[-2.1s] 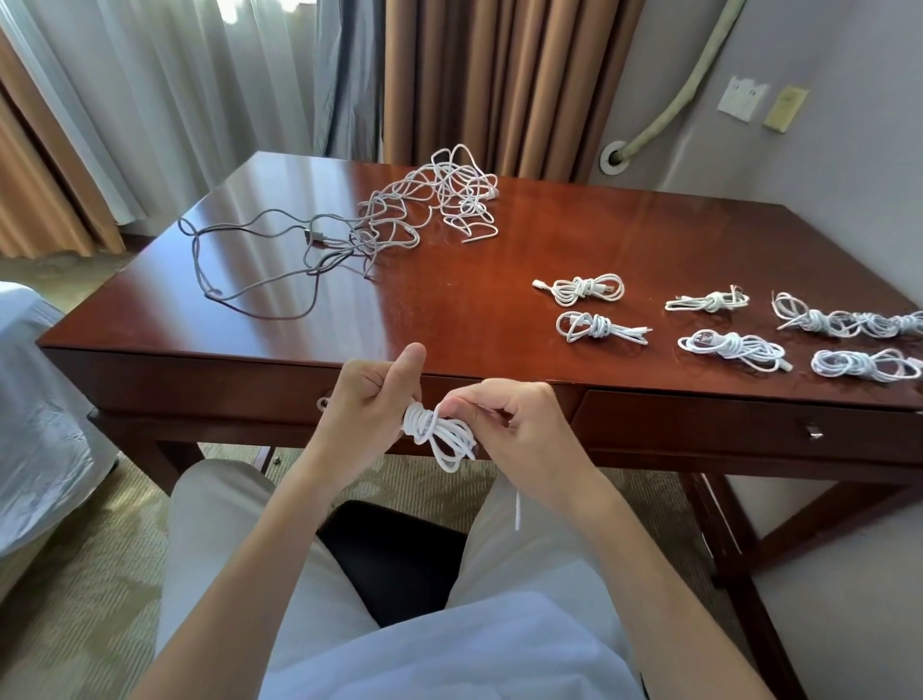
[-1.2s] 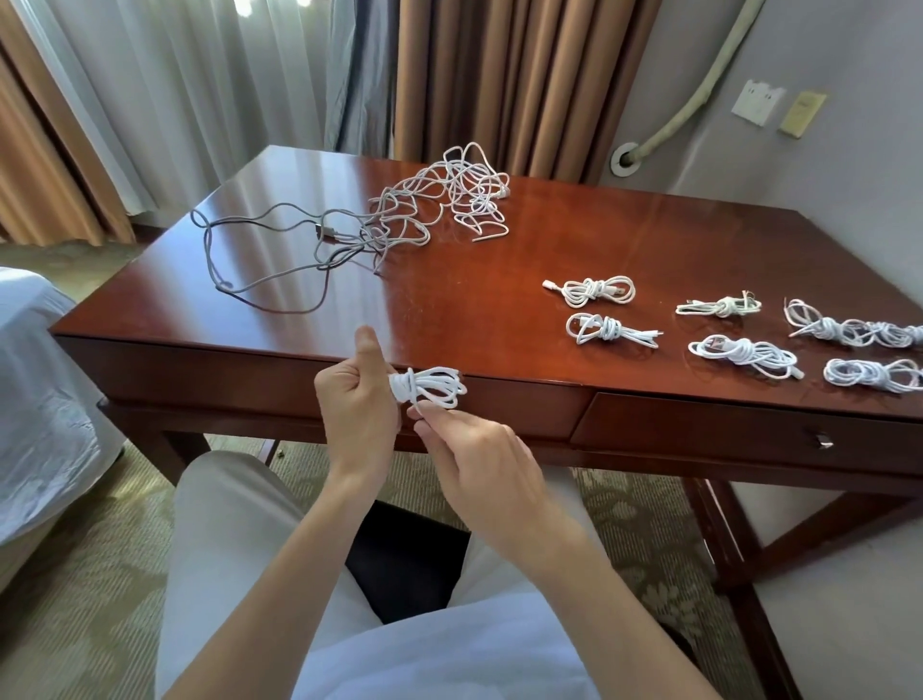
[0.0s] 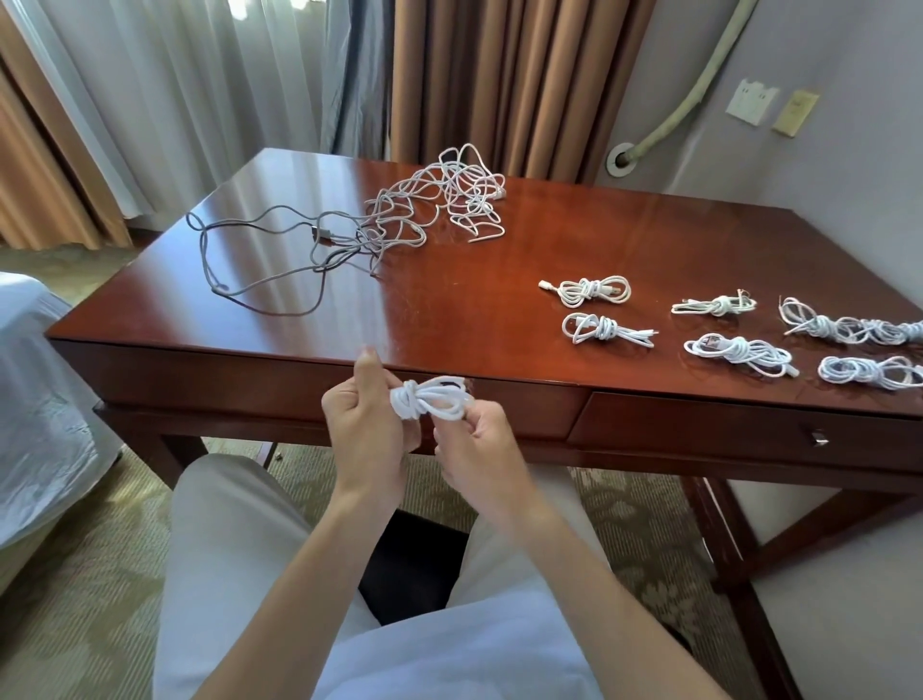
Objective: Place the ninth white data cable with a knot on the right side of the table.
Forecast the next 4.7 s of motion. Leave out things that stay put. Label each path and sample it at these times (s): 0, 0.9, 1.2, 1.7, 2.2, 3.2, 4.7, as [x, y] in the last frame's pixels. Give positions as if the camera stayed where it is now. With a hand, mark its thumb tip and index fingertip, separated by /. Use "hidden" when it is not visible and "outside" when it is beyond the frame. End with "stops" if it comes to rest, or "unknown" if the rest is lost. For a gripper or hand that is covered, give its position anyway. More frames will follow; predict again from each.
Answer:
white data cable: [418, 400] [432, 426] [442, 419] [458, 390] [464, 391] [466, 406] [598, 339]
left hand: [370, 345]/[401, 411] [417, 346]/[390, 426] [427, 344]/[429, 428] [430, 362]/[445, 377] [425, 384]/[424, 413] [445, 385]/[451, 396] [570, 329]/[569, 323]
right hand: [423, 396]/[407, 443] [415, 431]/[442, 430] [424, 425]/[439, 420] [438, 393]/[458, 393] [471, 383]/[467, 383] [441, 406]/[460, 403] [579, 362]/[586, 318]

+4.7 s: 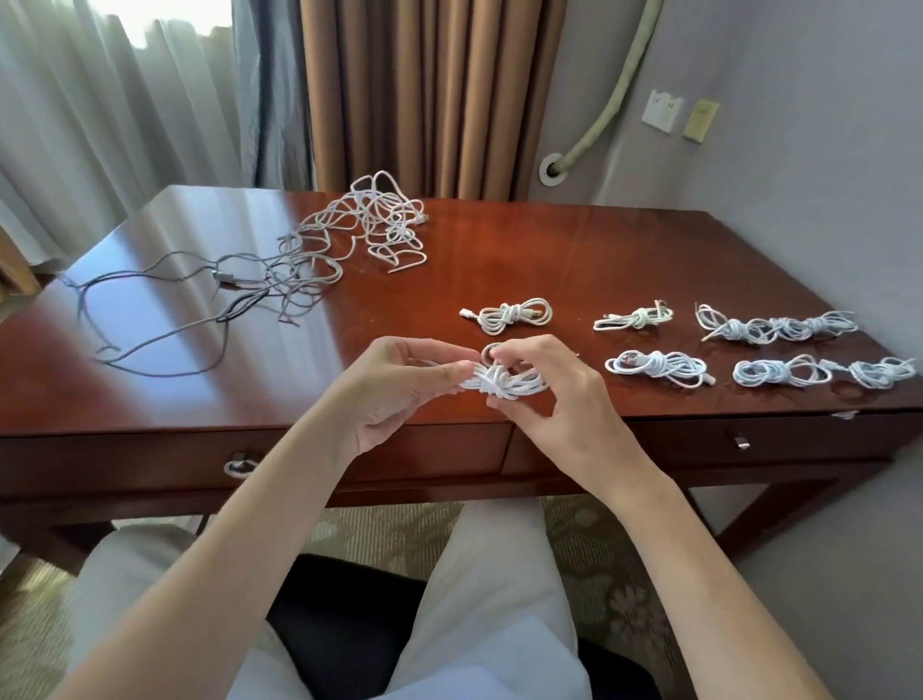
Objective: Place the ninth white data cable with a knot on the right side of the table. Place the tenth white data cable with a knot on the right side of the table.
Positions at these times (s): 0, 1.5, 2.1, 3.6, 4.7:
white data cable: [502, 380] [618, 284] stops
white data cable: [202, 296] [202, 296] [202, 296] [380, 349] [375, 311]
left hand: [473, 372]/[478, 361] [558, 254]/[565, 258] [354, 291]/[365, 292] [315, 382]/[322, 338] [245, 297]/[268, 294]
right hand: [490, 402]/[491, 358] [641, 258]/[633, 256] [393, 287]/[396, 288] [409, 220]/[421, 268] [363, 274]/[410, 284]

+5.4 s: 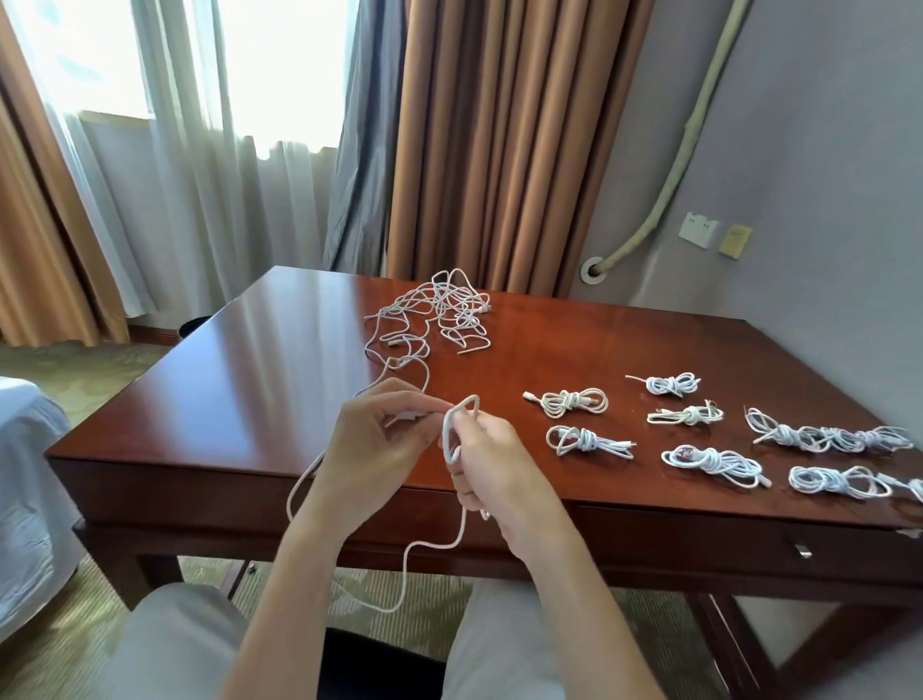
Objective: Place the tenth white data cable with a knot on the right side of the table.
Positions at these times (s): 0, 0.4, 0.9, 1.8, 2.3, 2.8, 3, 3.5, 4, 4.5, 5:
white data cable: [451, 440] [470, 489] [499, 488] [450, 515] [430, 476] [413, 495] [391, 453] [407, 433] [452, 453] [429, 505] [430, 488]
left hand: [442, 424]/[458, 409] [503, 430]/[519, 407] [503, 455]/[526, 459] [455, 455]/[458, 512] [403, 445]/[421, 474] [388, 444]/[407, 491] [329, 426]/[349, 467] [359, 436]/[382, 474] [435, 468]/[443, 506] [415, 469]/[416, 431] [403, 476]/[418, 471]
right hand: [454, 404]/[442, 444] [500, 427]/[500, 450] [521, 436]/[504, 465] [457, 450]/[462, 495] [429, 442]/[422, 490] [410, 459]/[417, 499] [417, 463]/[461, 518] [431, 444]/[383, 489] [476, 430]/[454, 481] [416, 482]/[411, 511] [443, 476]/[424, 467]

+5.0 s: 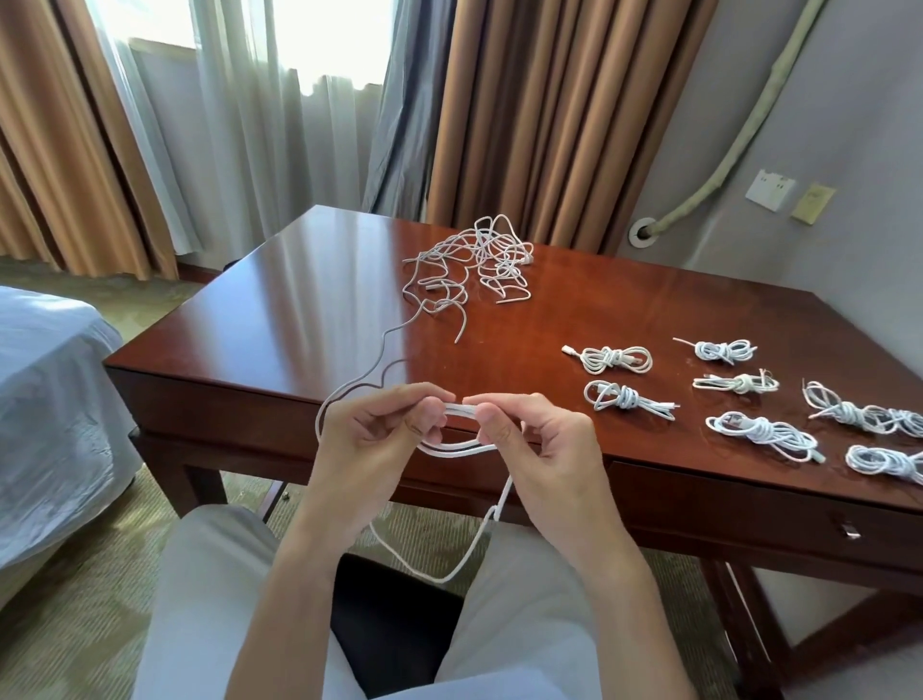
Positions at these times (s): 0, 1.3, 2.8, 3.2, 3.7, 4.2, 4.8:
white data cable: [457, 436] [452, 495] [447, 475] [442, 457] [451, 476] [449, 461] [459, 487]
left hand: [441, 405]/[456, 401] [445, 445]/[459, 465] [455, 446]/[476, 393] [448, 418]/[460, 413] [451, 435]/[467, 426] [445, 412]/[456, 435] [462, 458]/[444, 486]
right hand: [482, 407]/[462, 398] [449, 440]/[456, 487] [463, 409]/[427, 464] [476, 401]/[470, 470] [461, 417]/[480, 486] [458, 416]/[445, 446] [456, 431]/[457, 463]

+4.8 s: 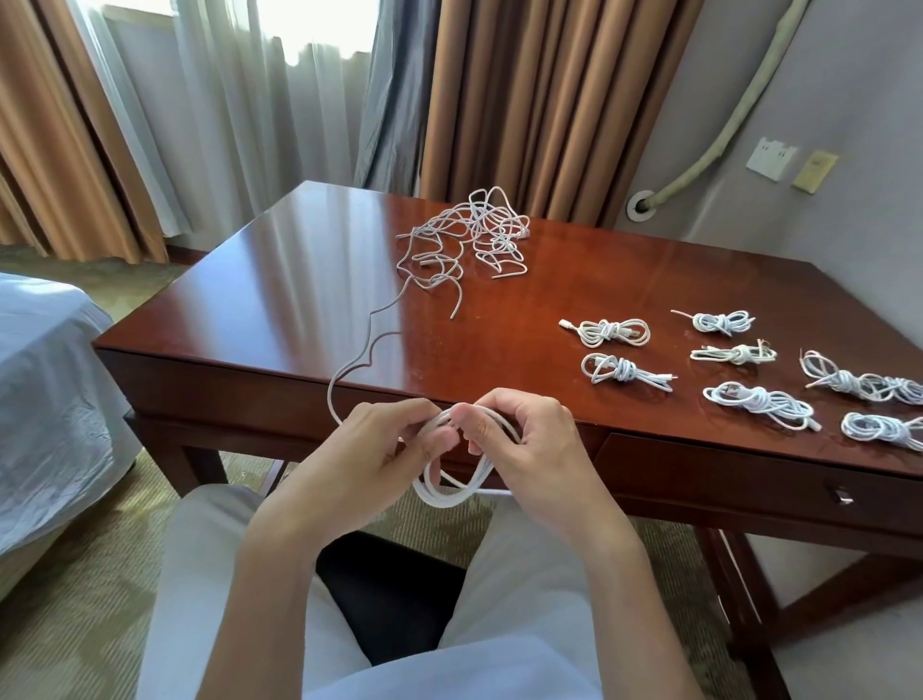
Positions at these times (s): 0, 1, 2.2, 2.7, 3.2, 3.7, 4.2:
white data cable: [456, 459] [480, 459] [439, 447] [452, 431] [416, 375] [460, 405] [428, 442]
left hand: [458, 430]/[441, 458] [473, 432]/[488, 419] [433, 386]/[467, 389] [422, 407]/[447, 410] [380, 369]/[405, 370] [439, 418]/[459, 416] [426, 409]/[458, 388]
right hand: [452, 403]/[453, 435] [469, 389]/[478, 463] [446, 388]/[430, 406] [468, 392]/[464, 434] [423, 403]/[435, 444] [479, 377]/[463, 415] [422, 419]/[409, 457]

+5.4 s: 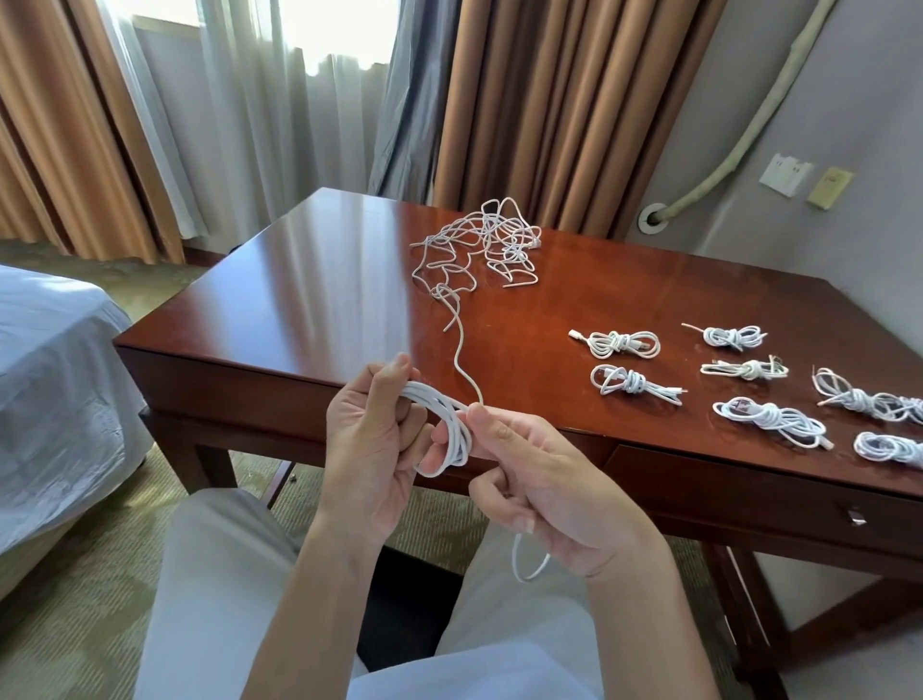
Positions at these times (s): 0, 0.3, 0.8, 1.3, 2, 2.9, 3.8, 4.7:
white data cable: [440, 423] [452, 426] [451, 448] [454, 460] [469, 448] [433, 434] [435, 412] [473, 437]
left hand: [408, 358]/[406, 393] [431, 364]/[423, 398] [434, 379]/[415, 438] [448, 390]/[419, 450] [463, 374]/[478, 439] [423, 369]/[431, 424] [396, 364]/[378, 422] [472, 388]/[486, 447]
right hand: [474, 412]/[431, 452] [476, 394]/[466, 442] [474, 407]/[469, 469] [454, 433]/[490, 476] [486, 401]/[479, 461] [452, 406]/[454, 480] [447, 416]/[424, 429] [444, 457]/[462, 489]

